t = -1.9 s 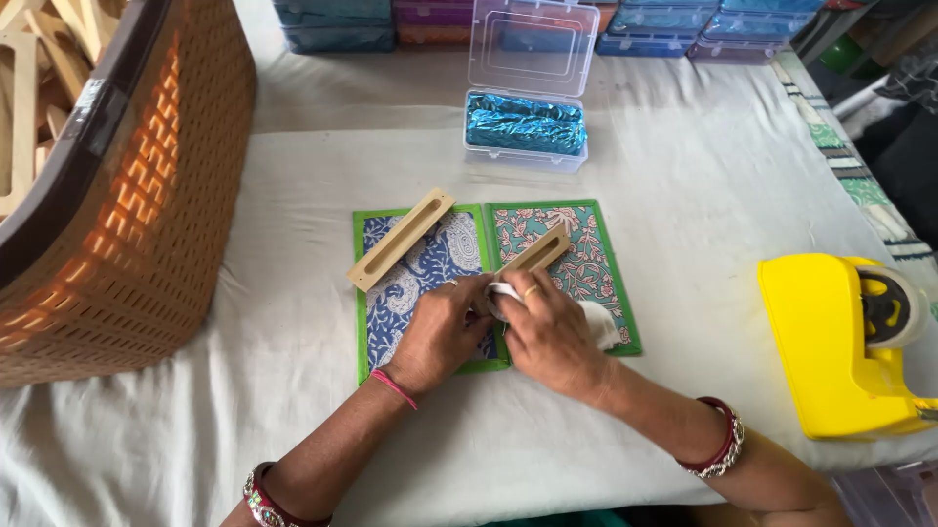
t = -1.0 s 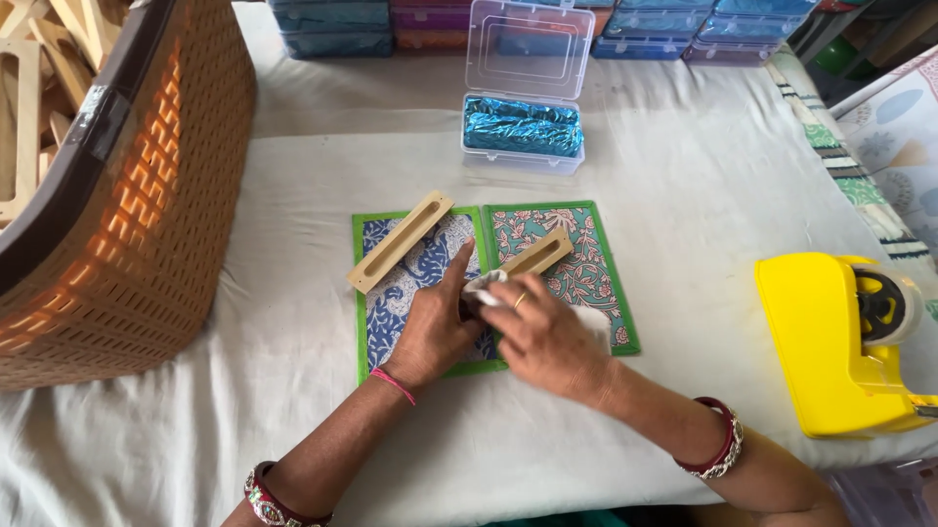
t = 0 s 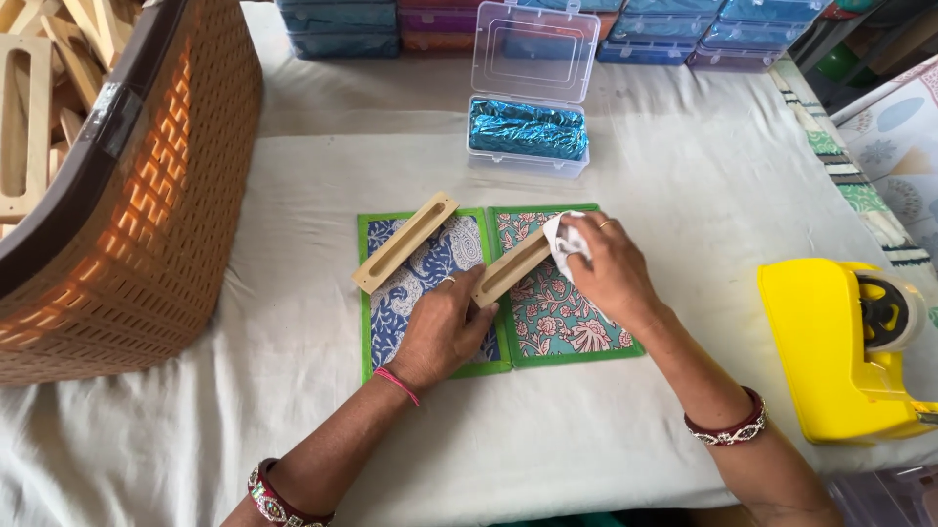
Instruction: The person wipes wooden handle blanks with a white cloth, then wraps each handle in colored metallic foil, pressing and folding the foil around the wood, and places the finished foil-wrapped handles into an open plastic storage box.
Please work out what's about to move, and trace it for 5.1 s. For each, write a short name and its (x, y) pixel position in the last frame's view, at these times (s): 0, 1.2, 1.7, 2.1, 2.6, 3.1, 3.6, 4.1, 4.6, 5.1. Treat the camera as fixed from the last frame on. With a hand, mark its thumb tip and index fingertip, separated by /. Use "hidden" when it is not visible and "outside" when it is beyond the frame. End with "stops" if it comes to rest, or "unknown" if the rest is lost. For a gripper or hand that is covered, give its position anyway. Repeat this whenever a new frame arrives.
white wiping cloth: (566, 243) (611, 258) (514, 304) (555, 273) (577, 265) (542, 307) (538, 274) (545, 288) (582, 287) (552, 279)
slotted wooden handle blank: (520, 263) (519, 261) (501, 256) (514, 276) (534, 255) (539, 252) (498, 260) (504, 259) (524, 257) (529, 266)
left hand: (491, 310)/(480, 266) (496, 298)/(479, 262) (496, 284)/(495, 300) (508, 307)/(509, 285) (515, 306)/(514, 277) (506, 311)/(502, 275) (454, 248)/(468, 255) (460, 264)/(472, 265) (484, 296)/(476, 250) (504, 318)/(499, 265)
right hand: (571, 257)/(565, 228) (612, 233)/(596, 213) (509, 324)/(493, 288) (561, 260)/(544, 226) (587, 240)/(584, 194) (540, 274)/(538, 247) (530, 287)/(537, 240) (542, 274)/(545, 225) (582, 265)/(570, 226) (544, 293)/(537, 263)

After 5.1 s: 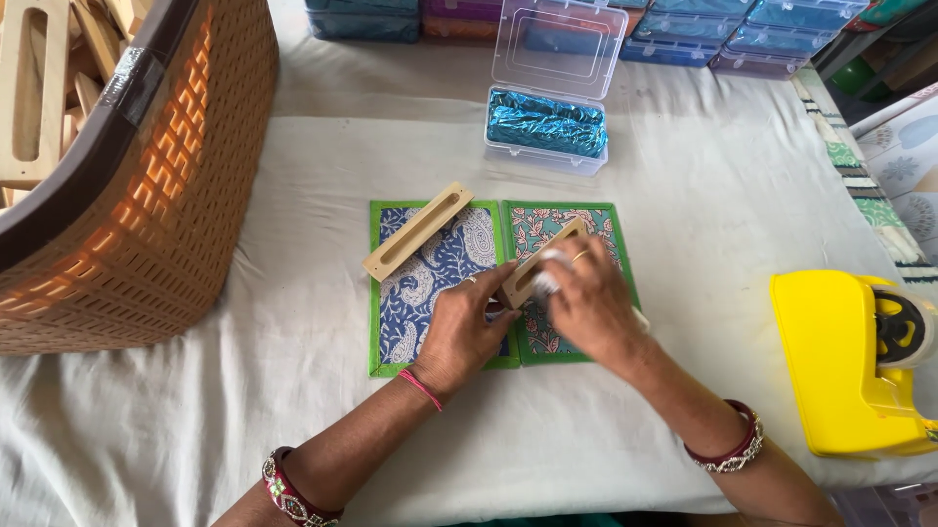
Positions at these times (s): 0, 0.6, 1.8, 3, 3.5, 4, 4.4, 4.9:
white wiping cloth: (564, 278) (571, 254) (565, 256) (565, 277) (573, 280) (572, 270) (505, 288) (571, 292)
slotted wooden handle blank: (544, 263) (537, 266) (533, 268) (533, 267) (535, 261) (528, 255) (531, 252) (523, 252)
left hand: (516, 315)/(514, 261) (503, 318)/(505, 276) (498, 311)/(493, 277) (498, 312)/(493, 273) (504, 306)/(490, 271) (490, 272)/(490, 302) (488, 274)/(492, 295) (484, 262)/(478, 243)
right hand: (556, 292)/(550, 262) (574, 279)/(564, 254) (570, 269)/(577, 234) (577, 259)/(563, 235) (565, 270)/(571, 218) (570, 255)/(568, 216) (525, 302)/(498, 264) (555, 268)/(557, 230)

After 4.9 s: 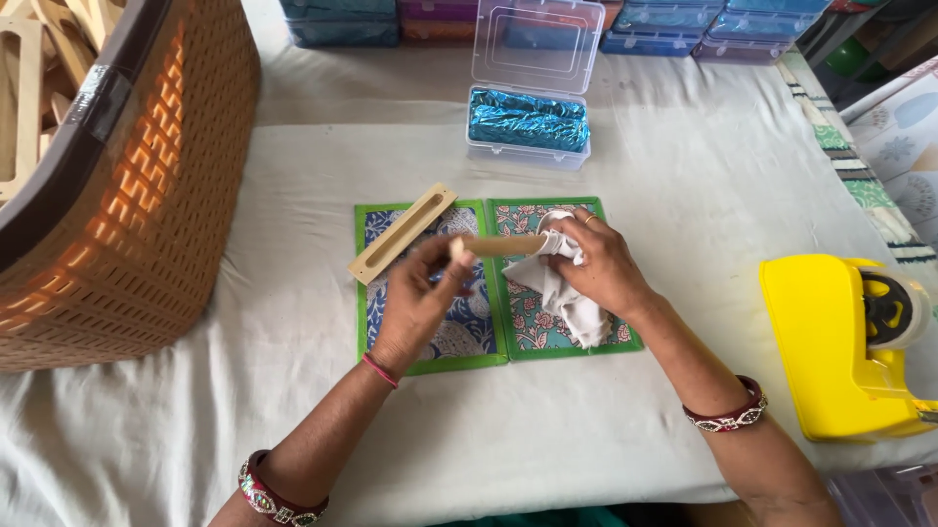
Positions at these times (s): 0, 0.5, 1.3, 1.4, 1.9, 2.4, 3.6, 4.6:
white wiping cloth: (560, 284) (508, 329) (504, 305) (486, 321) (504, 293) (487, 314) (572, 272) (532, 288)
slotted wooden handle blank: (510, 246) (420, 265) (470, 300) (464, 294) (470, 296) (450, 275) (531, 264) (499, 293)
left hand: (469, 258)/(465, 239) (398, 220)/(404, 190) (478, 266)/(483, 233) (470, 260)/(474, 227) (481, 263)/(491, 237) (445, 242)/(454, 220) (505, 293)/(511, 252) (486, 275)/(497, 331)
right hand: (544, 261)/(544, 223) (498, 328)/(476, 292) (506, 313)/(489, 291) (487, 336)/(472, 320) (510, 303)/(494, 277) (497, 325)/(482, 318) (585, 222)/(576, 214) (520, 270)/(511, 232)

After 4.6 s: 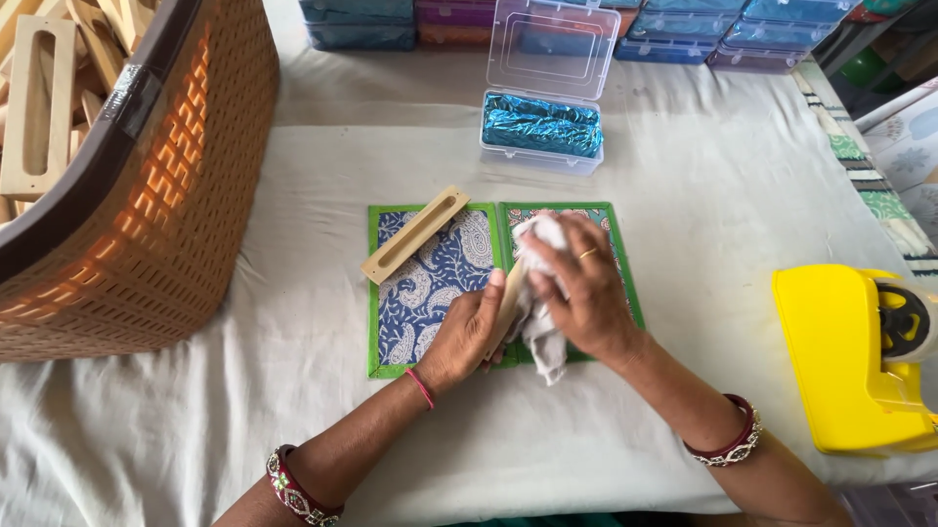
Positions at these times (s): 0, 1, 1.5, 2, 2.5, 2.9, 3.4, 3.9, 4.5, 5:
white wiping cloth: (542, 293) (654, 252) (652, 251) (605, 264) (650, 275) (572, 245) (531, 275) (588, 254) (622, 258) (595, 258)
slotted wooden handle blank: (509, 297) (547, 263) (560, 230) (552, 234) (635, 201) (667, 217) stops
slotted wooden handle blank: (415, 234) (415, 234) (415, 234) (408, 230) (487, 263) (500, 271) (511, 273) stops
left hand: (497, 279)/(506, 335) (517, 291)/(520, 250) (521, 264)/(514, 209) (399, 256)/(376, 238) (466, 283)/(455, 251) (458, 302)/(446, 273) (459, 301)/(456, 283) (467, 306)/(460, 280) stops
right hand: (530, 274)/(522, 237) (658, 219)/(672, 206) (648, 220)/(669, 205) (588, 246)/(579, 208) (636, 215)/(631, 199) (580, 260)/(570, 233) (484, 311)/(461, 291) (534, 285)/(509, 276) (552, 275)/(531, 269) (531, 277)/(510, 274)

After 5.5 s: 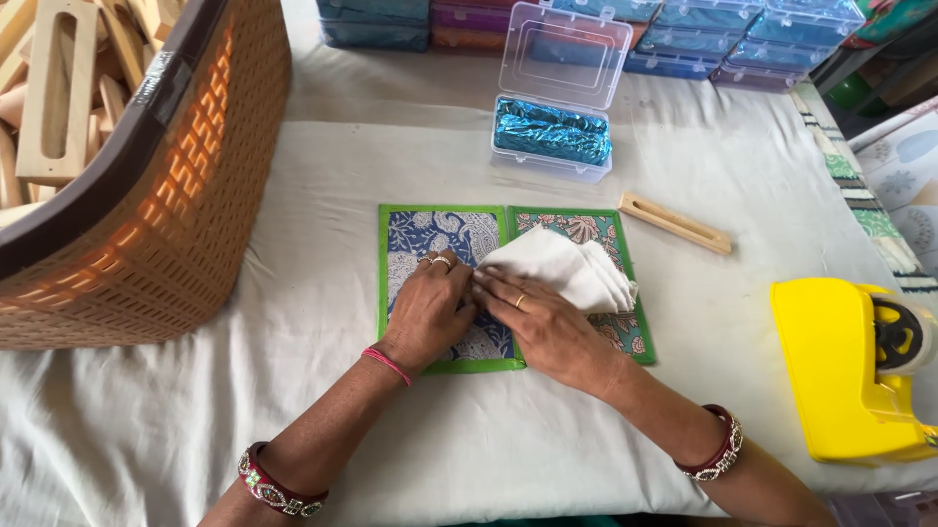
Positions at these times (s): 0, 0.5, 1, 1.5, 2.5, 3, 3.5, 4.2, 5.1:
white wiping cloth: (563, 269) (595, 249) (548, 284) (586, 260) (511, 301) (509, 283) (556, 269) (552, 291) (512, 326)
slotted wooden handle blank: (518, 269) (518, 262) (521, 261) (527, 267) (482, 253) (496, 265) (519, 283) (524, 258) (481, 224)
left hand: (471, 300)/(465, 285) (476, 276)/(471, 276) (484, 307)/(473, 289) (501, 302)/(503, 291) (442, 246)/(484, 271) (476, 257)/(499, 289) (532, 320)/(517, 310) (522, 300)/(501, 255) (486, 262)/(489, 257)
right hand: (515, 314)/(478, 290) (597, 252)/(579, 215) (513, 323)/(482, 277) (580, 250)/(574, 219) (502, 339)/(471, 338) (516, 314)/(486, 298) (568, 257)/(556, 213) (553, 271)/(553, 245) (507, 323)/(494, 288)

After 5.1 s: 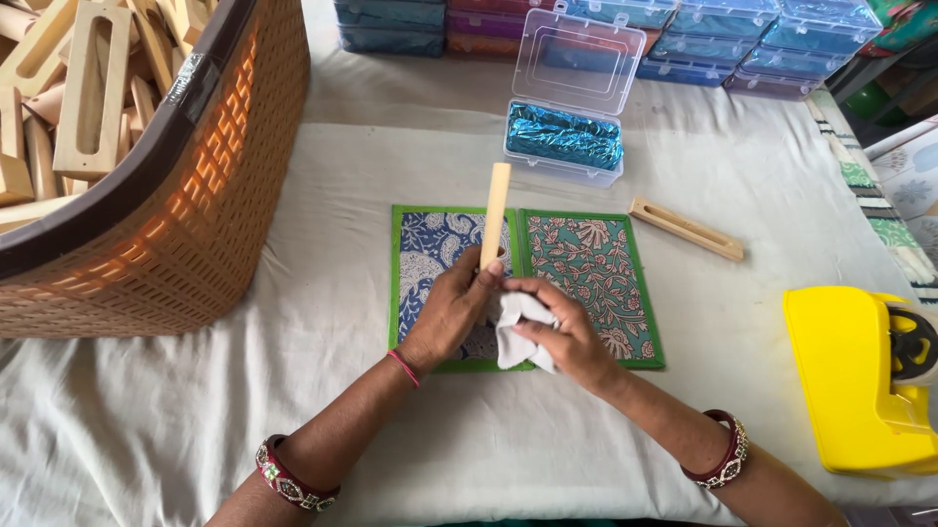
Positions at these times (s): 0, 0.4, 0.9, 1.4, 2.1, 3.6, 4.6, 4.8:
white wiping cloth: (522, 328) (517, 331) (508, 320) (518, 300) (522, 314) (529, 316) (518, 305) (551, 264)
slotted wooden handle blank: (494, 227) (487, 249) (482, 256) (479, 256) (512, 273) (511, 282) (510, 267) (516, 299)
left hand: (498, 264)/(501, 260) (488, 256)/(502, 266) (476, 248)/(497, 281) (471, 248)/(495, 281) (498, 270)/(508, 263) (501, 276)/(508, 284) (474, 263)/(501, 292) (514, 293)/(514, 303)
right hand: (517, 325)/(505, 291) (510, 328)/(498, 296) (494, 346)/(480, 310) (493, 344)/(471, 334) (521, 313)/(508, 307) (544, 318)/(521, 319) (504, 331)/(493, 312) (569, 268)/(549, 234)

